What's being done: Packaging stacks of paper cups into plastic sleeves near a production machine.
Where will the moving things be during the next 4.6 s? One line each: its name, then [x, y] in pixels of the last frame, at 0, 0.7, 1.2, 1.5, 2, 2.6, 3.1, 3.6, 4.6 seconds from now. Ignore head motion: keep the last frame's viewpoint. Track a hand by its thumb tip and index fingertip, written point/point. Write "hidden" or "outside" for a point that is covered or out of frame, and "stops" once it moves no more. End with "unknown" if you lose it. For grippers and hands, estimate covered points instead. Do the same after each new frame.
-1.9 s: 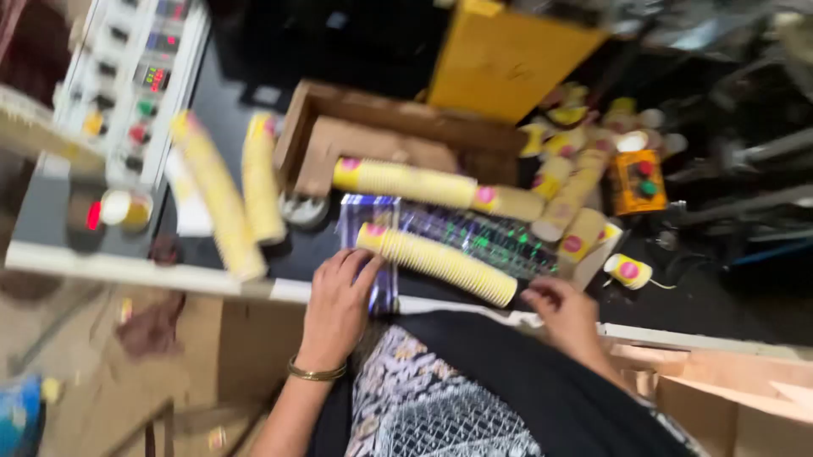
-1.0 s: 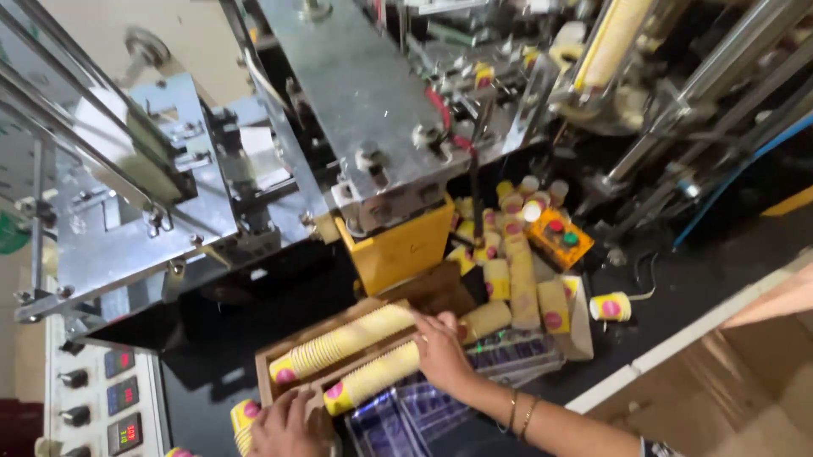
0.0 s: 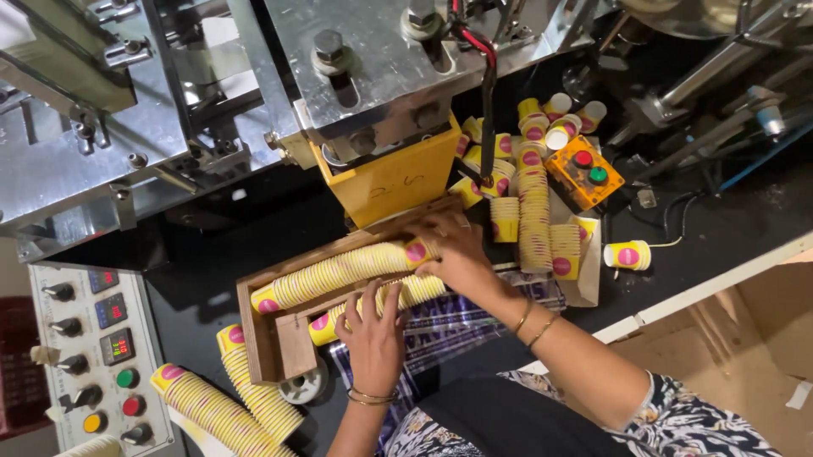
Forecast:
long stack of yellow paper cups: [379, 306] [379, 301] [379, 301] [395, 298] [398, 313] stops
short stack of yellow paper cups: [429, 249] [435, 231] [494, 250] [471, 278] hidden hidden hidden hidden hidden
pile of purple printed plastic sleeves: [406, 349] [406, 349] [406, 349] [406, 349] [406, 349] [406, 349] [395, 388] [387, 372] [433, 373]
left hand: [403, 318]/[395, 283] [425, 255]/[408, 222] [405, 262]/[398, 233] [353, 337]/[344, 301] [382, 425]/[388, 403] outside/[406, 432] [381, 437]/[379, 436] [403, 438]/[409, 414] [407, 388]/[407, 370]
right hand: [419, 275]/[409, 229] [432, 254]/[424, 218] [495, 269]/[497, 228] [474, 297]/[474, 260] [474, 322]/[477, 291] [468, 397]/[462, 382] [461, 418]/[452, 399] [448, 402]/[444, 381] [535, 313]/[530, 312]

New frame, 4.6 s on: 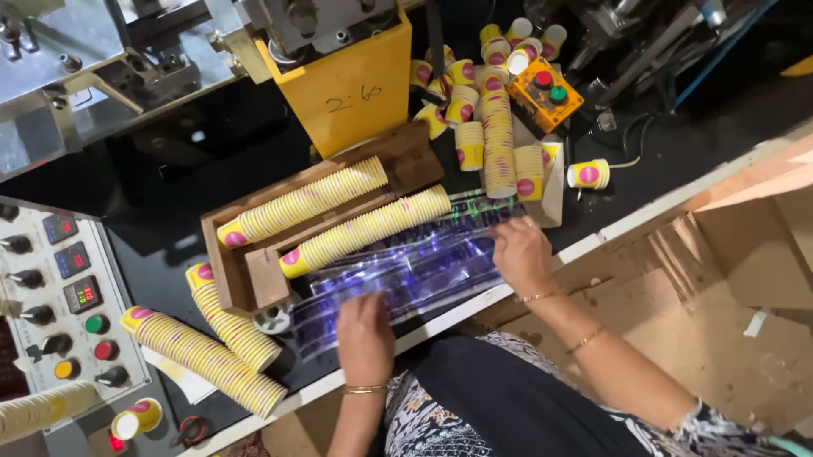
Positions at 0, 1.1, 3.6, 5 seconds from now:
clear plastic sleeve with purple print: [413, 260] outside [434, 277] [373, 249]
left hand: [374, 305]/[373, 287] outside [422, 261]/[420, 263] [214, 235]/[209, 206]
right hand: [499, 234]/[494, 234] [377, 359]/[351, 330] [453, 276]/[450, 271] [359, 203]/[360, 207]

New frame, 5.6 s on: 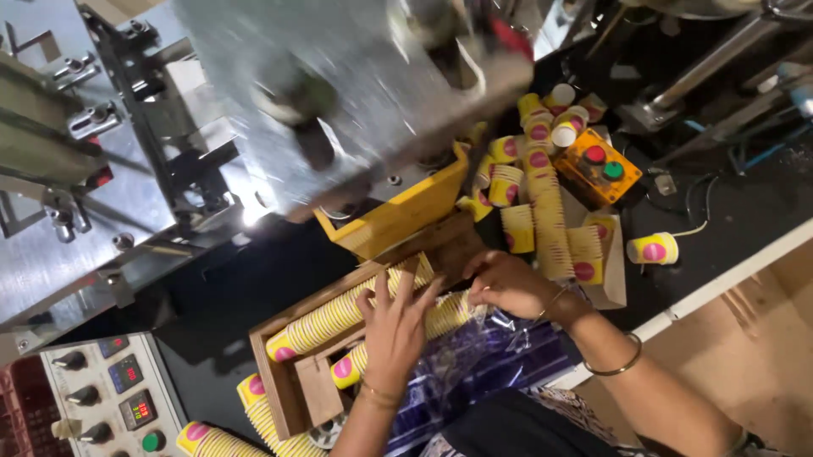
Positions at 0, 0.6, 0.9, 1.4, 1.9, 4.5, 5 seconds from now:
long stack of yellow paper cups: [346, 311] [358, 306] [351, 314] outside outside hidden hidden
clear plastic sleeve with purple print: [464, 349] [468, 352] [443, 356] outside [690, 431] outside [483, 439]
left hand: [411, 307]/[426, 278] [283, 350]/[267, 324] [280, 356]/[276, 331] [317, 399]/[310, 339] outside/[617, 384] unknown
right hand: [474, 304]/[472, 307] [442, 307]/[439, 311] [437, 302]/[437, 310] outside [703, 363]/[749, 367] outside outside

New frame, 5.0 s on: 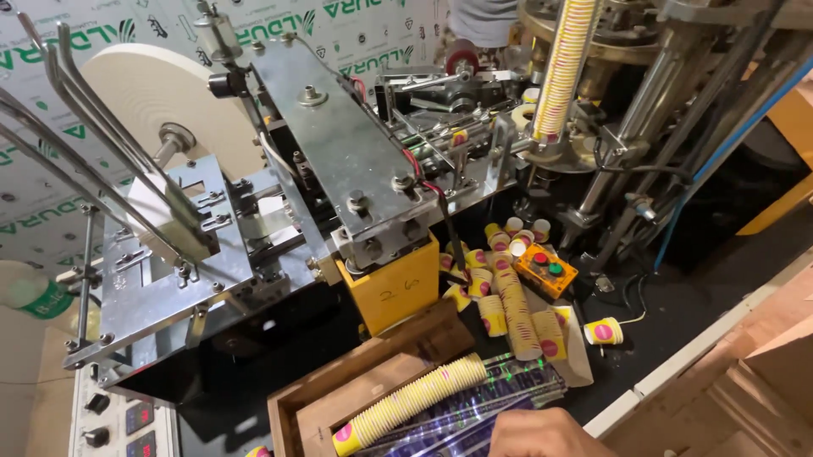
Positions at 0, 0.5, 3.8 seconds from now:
clear plastic sleeve with purple print: [433, 426] [401, 437] hidden

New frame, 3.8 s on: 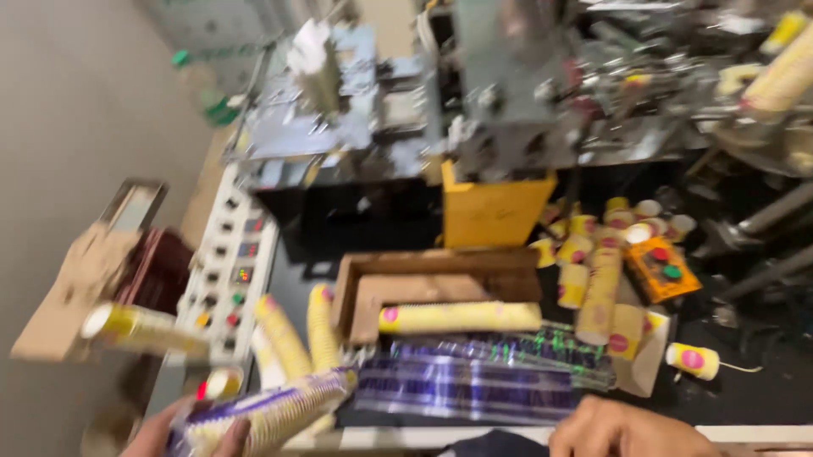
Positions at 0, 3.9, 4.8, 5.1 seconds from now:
long stack of yellow paper cups: [781, 76] outside [434, 289] [429, 290]

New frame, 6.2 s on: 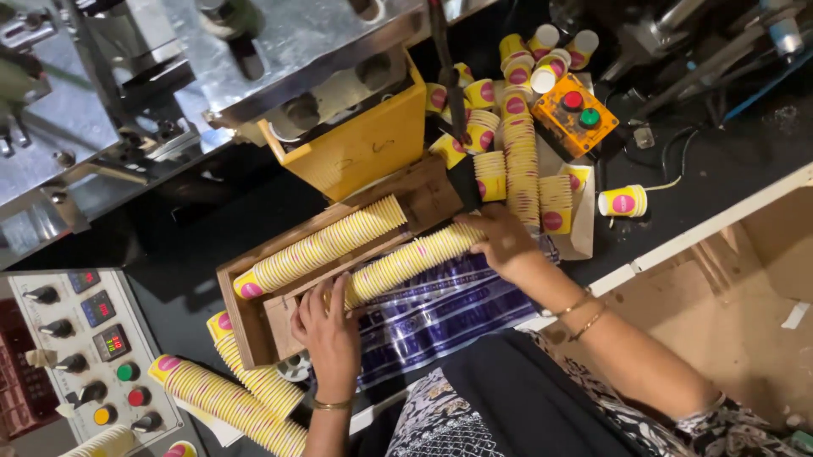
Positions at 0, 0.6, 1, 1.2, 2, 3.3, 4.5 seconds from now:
long stack of yellow paper cups: [320, 248] [307, 262] [306, 255] [313, 255] stops
few nested yellow paper cups: hidden [410, 207] [401, 208] [393, 219] [495, 199] hidden hidden
clear plastic sleeve with purple print: hidden hidden hidden hidden hidden [424, 335] [436, 314]
left hand: [356, 309]/[343, 276] [400, 229]/[384, 201] [376, 236]/[357, 208] [396, 230]/[381, 199] [352, 305]/[332, 276] [394, 359]/[396, 333] [366, 357]/[369, 346]
right hand: [471, 246]/[460, 218] [425, 211]/[424, 206] [419, 206]/[420, 202] [403, 218]/[403, 212] [501, 209]/[506, 209] [480, 325]/[473, 310] [524, 302]/[521, 295]

